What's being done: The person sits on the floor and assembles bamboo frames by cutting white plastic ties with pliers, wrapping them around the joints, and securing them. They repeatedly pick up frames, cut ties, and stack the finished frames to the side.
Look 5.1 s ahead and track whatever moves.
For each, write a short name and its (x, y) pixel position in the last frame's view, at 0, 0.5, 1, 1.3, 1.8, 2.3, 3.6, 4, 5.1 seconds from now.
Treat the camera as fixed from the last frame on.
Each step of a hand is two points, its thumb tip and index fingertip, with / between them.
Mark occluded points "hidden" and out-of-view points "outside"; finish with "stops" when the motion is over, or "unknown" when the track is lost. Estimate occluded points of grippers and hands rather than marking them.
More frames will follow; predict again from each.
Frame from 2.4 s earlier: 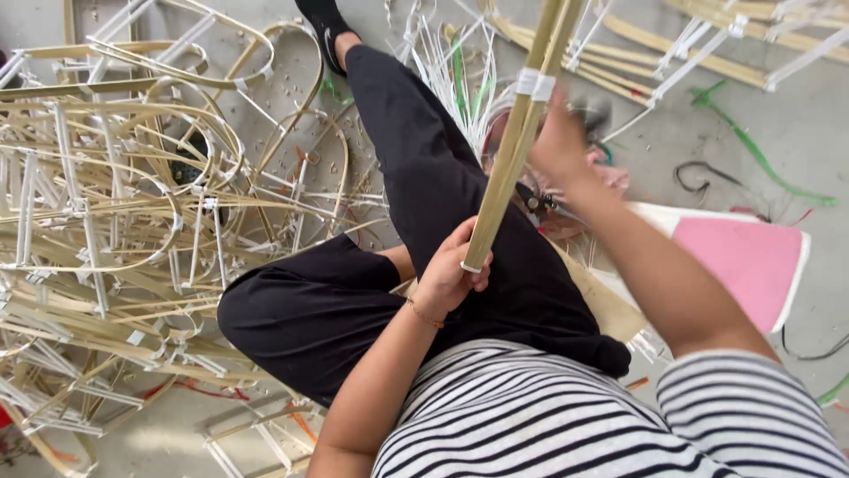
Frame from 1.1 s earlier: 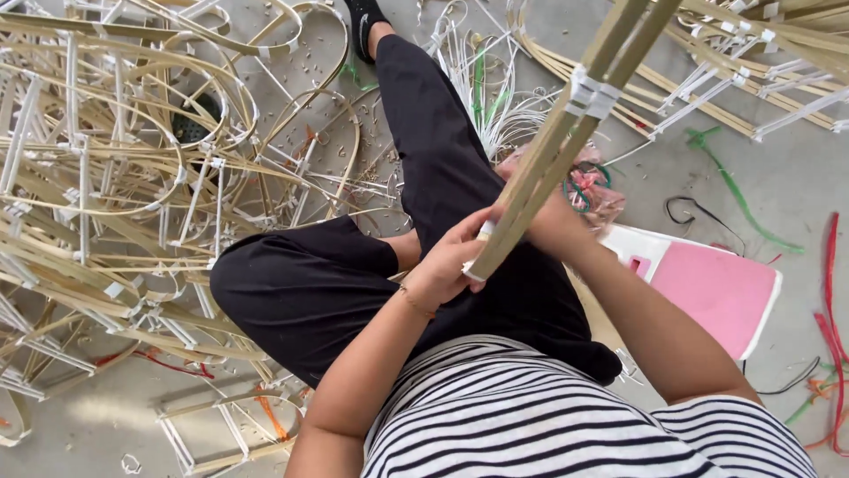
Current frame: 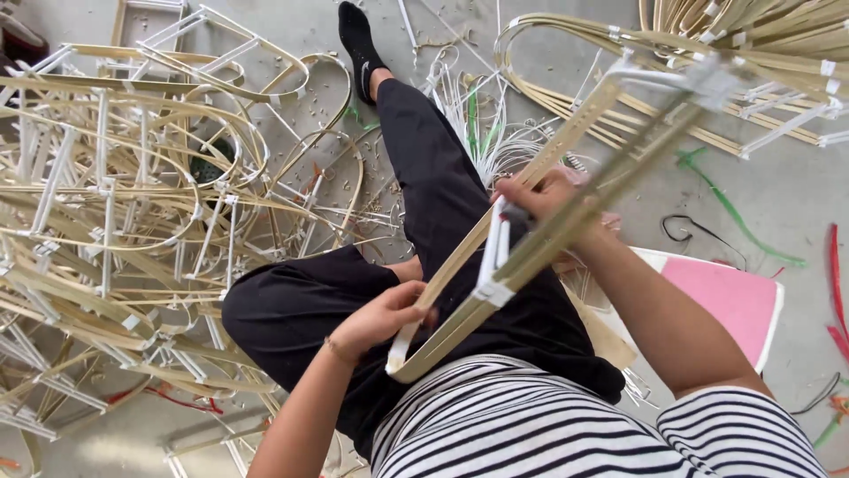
U-shaped bamboo frame with white crossbars: (550, 219) (464, 203) (484, 239) (485, 236) (470, 194) (479, 227) (418, 151) (433, 206) hidden
dark gray work glove: hidden (498, 237) (471, 211) (469, 224) (504, 208) (523, 163) (638, 261) stops
left hand: (425, 304)/(439, 282) (449, 239)/(463, 241) (453, 252)/(462, 269) (434, 241)/(444, 253) (399, 220)/(418, 215) (460, 244)/(473, 247) (350, 208)/(338, 187) (352, 240)/(339, 206) outside/(20, 251)
right hand: (498, 188)/(502, 200) (473, 198)/(472, 170) (470, 203)/(490, 158) (487, 187)/(490, 186) (493, 178)/(486, 189) (491, 136)/(499, 119) (495, 177)/(497, 110) (490, 196)/(474, 165) (497, 212)/(483, 195)

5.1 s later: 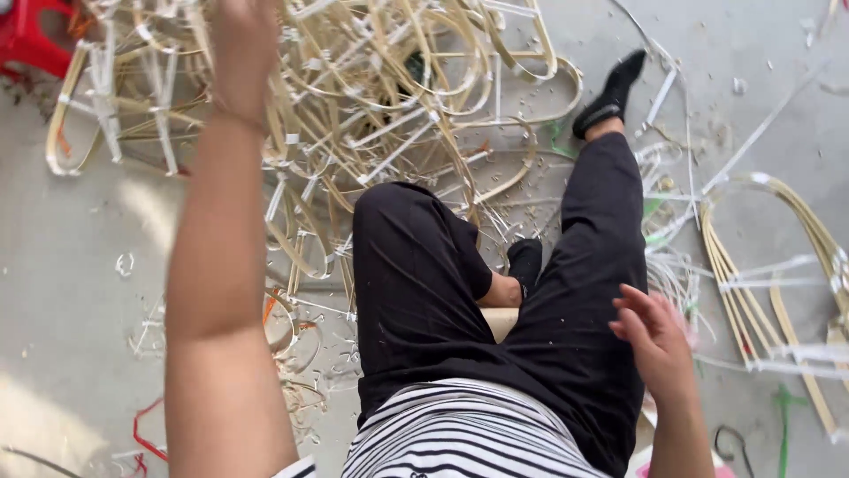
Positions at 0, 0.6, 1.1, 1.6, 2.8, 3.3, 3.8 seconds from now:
U-shaped bamboo frame with white crossbars: hidden (821, 279) (792, 287) (684, 255) (680, 214) (543, 224) (537, 227)
left hand: outside/(273, 1) (429, 213)/(425, 187) (424, 214)/(416, 193) (546, 175)/(559, 188) (574, 211)/(576, 228) (510, 294)/(497, 289) (538, 221)/(540, 191)
right hand: (627, 312)/(623, 288) (706, 285)/(729, 272) (782, 292)/(802, 296) (682, 342)/(673, 326) (659, 282)/(662, 254) (547, 319)/(551, 279) (534, 308)/(524, 287)

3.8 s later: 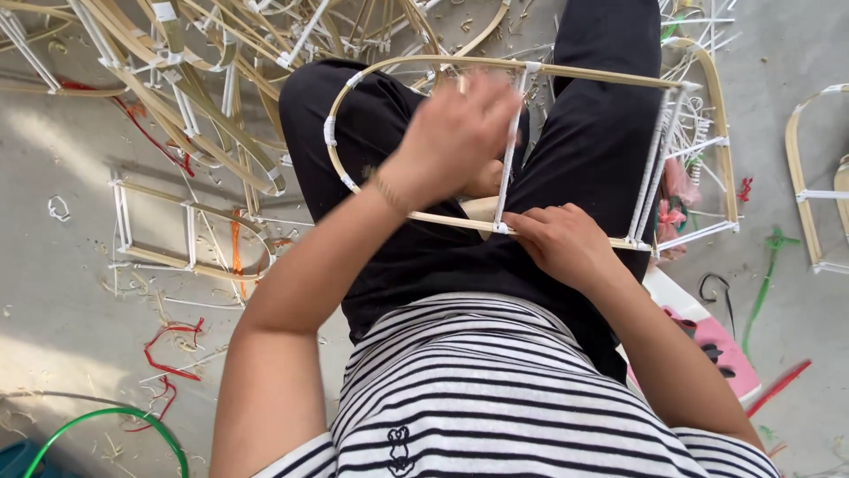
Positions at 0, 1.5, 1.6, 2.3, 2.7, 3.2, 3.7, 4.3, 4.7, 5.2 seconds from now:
U-shaped bamboo frame with white crossbars: (511, 149) (524, 167) (532, 165) (630, 188) (655, 266) (635, 262) (644, 274) (545, 348) (502, 247) (504, 266)
red-handled pruning shears: (648, 260) (648, 260) (648, 260) (648, 260) (648, 260) (648, 260) (648, 260) (648, 260) (648, 260) (649, 241)
left hand: (512, 141)/(511, 104) (477, 237)/(473, 229) (484, 235)/(481, 228) (592, 292)/(587, 235) (645, 104)/(677, 20) (609, 50)/(614, 53) (636, 96)/(632, 91) (635, 235)/(644, 234) (548, 145)/(540, 164) (537, 173)/(545, 184)
right hand: (518, 240)/(505, 219) (496, 248)/(502, 238) (504, 247)/(511, 233) (718, 224)/(716, 196) (689, 266)/(688, 238) (667, 280)/(676, 256) (699, 259)/(693, 226) (573, 265)/(562, 246) (650, 250)/(655, 244) (604, 267)/(644, 230)

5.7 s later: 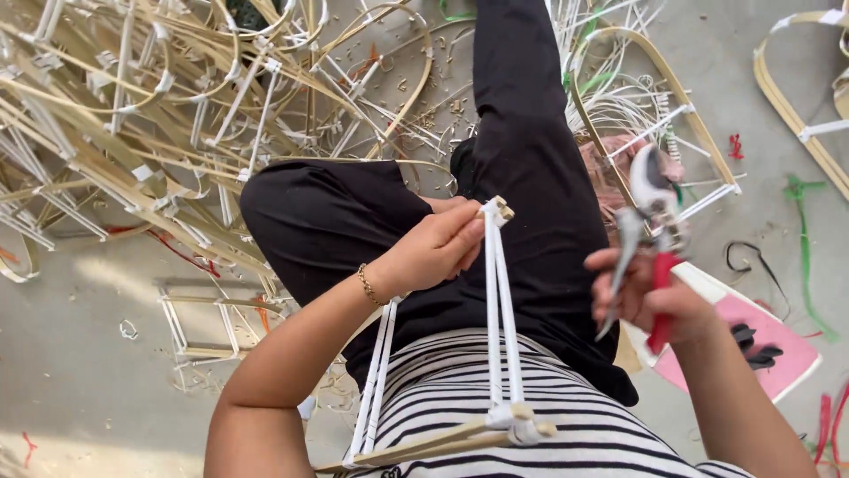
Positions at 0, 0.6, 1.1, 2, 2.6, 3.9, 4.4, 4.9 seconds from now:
U-shaped bamboo frame with white crossbars: (431, 358) (421, 380) (430, 372) (387, 99) (442, 124) (233, 59) hidden hidden
red-handled pruning shears: (650, 242) (533, 263) (527, 254) (657, 195) hidden hidden hidden hidden
left hand: (482, 220)/(480, 240) (474, 239)/(479, 263) (476, 237)/(475, 262) (194, 23)/(210, 50) (309, 61)/(260, 2) (139, 111)/(125, 117) (316, 168)/(304, 174) (323, 153)/(313, 161)
right hand: (653, 303)/(593, 261) (554, 327)/(529, 238) (535, 298)/(525, 249) (632, 204)/(647, 183) (520, 199)/(509, 171) (552, 194)/(543, 155) (617, 163)/(643, 135) (575, 235)/(586, 215)

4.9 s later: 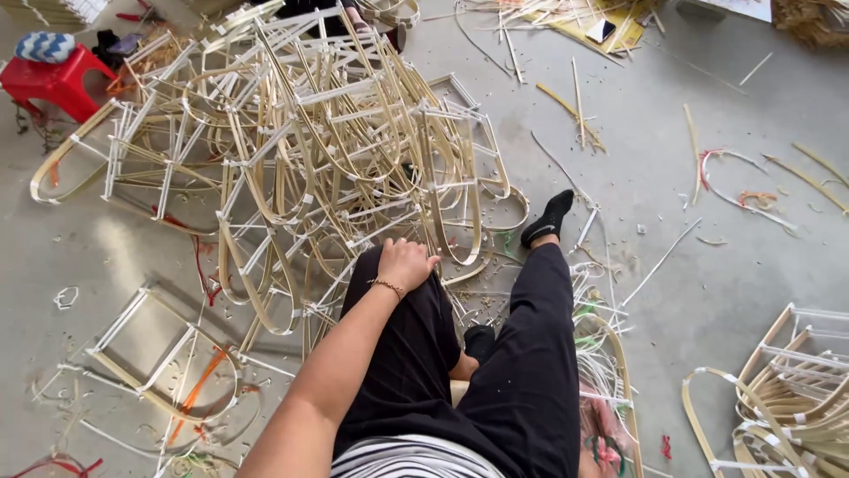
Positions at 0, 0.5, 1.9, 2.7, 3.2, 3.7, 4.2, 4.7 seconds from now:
U-shaped bamboo frame with white crossbars: (605, 396) (632, 383) (576, 275) (580, 279) (575, 274) (556, 273) (578, 269) (551, 283)
left hand: (437, 259)/(420, 259) (454, 261)/(437, 255) (413, 223)/(411, 236) (356, 224)/(356, 228) (421, 231)/(417, 228) (495, 296)/(496, 264) (476, 284)/(476, 255) (496, 264)/(514, 229)
right hand: (544, 454)/(556, 443) (633, 442)/(626, 446) (550, 357)/(550, 358) (551, 357)/(551, 358) (550, 353)/(552, 355) (543, 352)/(546, 352) (558, 349)/(557, 349) (559, 368)/(561, 367)

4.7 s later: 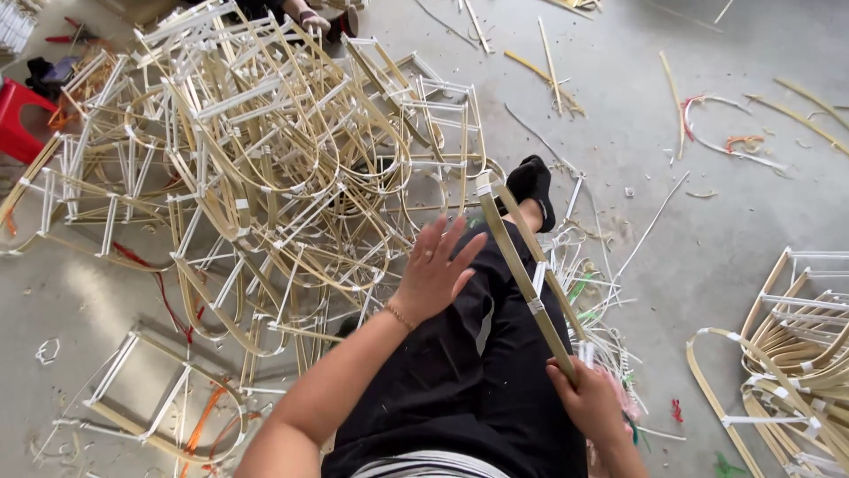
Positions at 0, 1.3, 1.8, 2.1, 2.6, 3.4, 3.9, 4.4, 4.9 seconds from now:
U-shaped bamboo frame with white crossbars: (533, 279) (580, 247) (548, 284) (545, 287) (539, 291) (511, 328) (507, 331) (518, 279) (511, 348)
left hand: (471, 272)/(483, 236) (474, 281)/(481, 273) (482, 283)/(481, 261) (482, 281)/(485, 273) (482, 272)/(483, 273) (473, 381)/(468, 372) (468, 380)/(465, 375) (505, 355)/(495, 352) (584, 343)/(585, 287)
right hand: (551, 369)/(554, 365) (555, 346)/(568, 315) (554, 368)/(550, 348) (551, 377)/(554, 354) (543, 396)/(549, 361) (490, 395)/(502, 390) (487, 396)/(494, 392) (634, 370)/(616, 340) (606, 383)/(587, 359)

